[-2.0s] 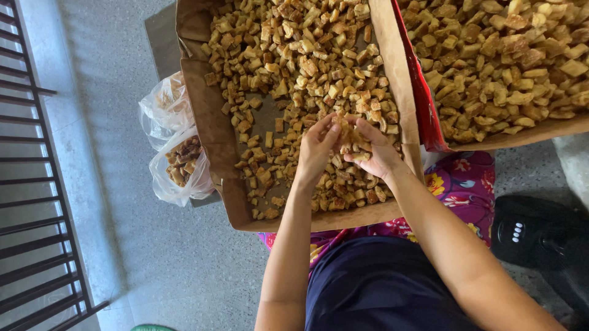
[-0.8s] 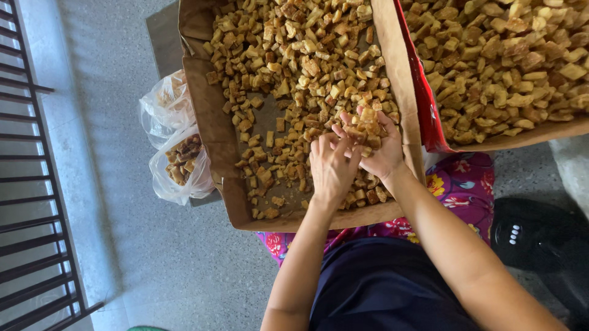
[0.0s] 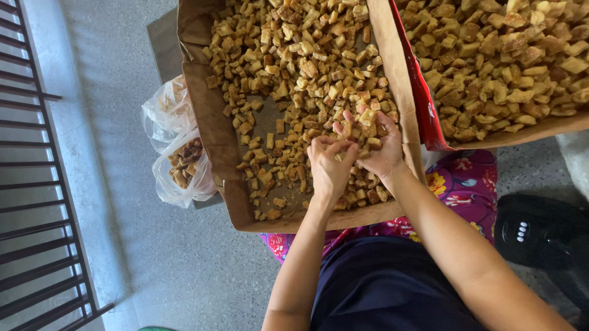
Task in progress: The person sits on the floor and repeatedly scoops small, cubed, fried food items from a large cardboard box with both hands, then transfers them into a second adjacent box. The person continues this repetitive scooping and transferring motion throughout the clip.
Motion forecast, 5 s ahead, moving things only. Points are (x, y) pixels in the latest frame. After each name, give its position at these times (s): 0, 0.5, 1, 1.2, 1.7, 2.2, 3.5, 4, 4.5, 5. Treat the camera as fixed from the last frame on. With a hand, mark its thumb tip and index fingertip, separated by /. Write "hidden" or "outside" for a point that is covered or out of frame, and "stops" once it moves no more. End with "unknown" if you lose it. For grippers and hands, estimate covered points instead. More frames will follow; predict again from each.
handful of fried cubes: (365, 131) (361, 135) (362, 135) (361, 137) (384, 120) hidden hidden hidden hidden hidden
left hand: (354, 148)/(347, 144) (342, 139)/(345, 145) (327, 141)/(340, 145) (335, 143)/(334, 139) (258, 160)/(245, 151) (266, 153)/(240, 145) (279, 210)/(267, 181) (320, 192)/(299, 155) (344, 153)/(324, 126) (342, 181)/(319, 144)
right hand: (378, 112)/(362, 109) (376, 115)/(360, 110) (375, 113)/(360, 113) (373, 114)/(355, 112) (393, 93)/(383, 94) (449, 46)/(462, 14) (395, 188)/(359, 157) (361, 165)/(335, 133) (363, 155)/(341, 130) (346, 160)/(329, 133)

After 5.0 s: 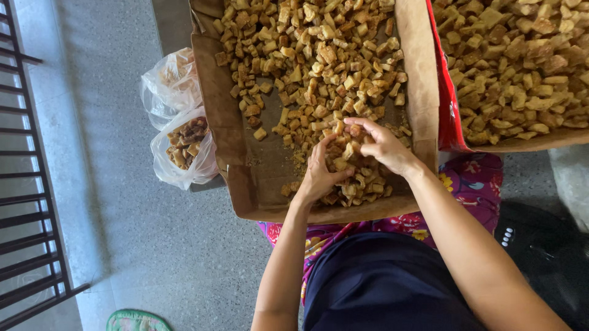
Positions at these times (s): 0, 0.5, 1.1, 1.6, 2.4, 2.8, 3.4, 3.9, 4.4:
handful of fried cubes: (354, 140) (369, 141) (381, 140) (381, 136) (381, 125) (383, 135) (382, 136) (392, 130) (380, 141)
single fried cube: hidden (332, 142) (267, 156) hidden hidden hidden hidden hidden hidden
left hand: (354, 174)/(333, 135) (334, 153)/(338, 140) (270, 161)/(266, 154) (171, 160)/(158, 153) (341, 151)/(332, 145) (377, 135)/(375, 122) (346, 129)/(343, 120) (350, 174)/(350, 162) (376, 123)/(381, 115)
right hand: (362, 154)/(346, 124) (373, 128)/(361, 112) (379, 122)/(369, 113) (385, 119)/(375, 111) (394, 110)/(375, 107) (397, 113)/(368, 108) (402, 110)/(380, 105) (413, 108)/(392, 102) (396, 112)/(369, 112)

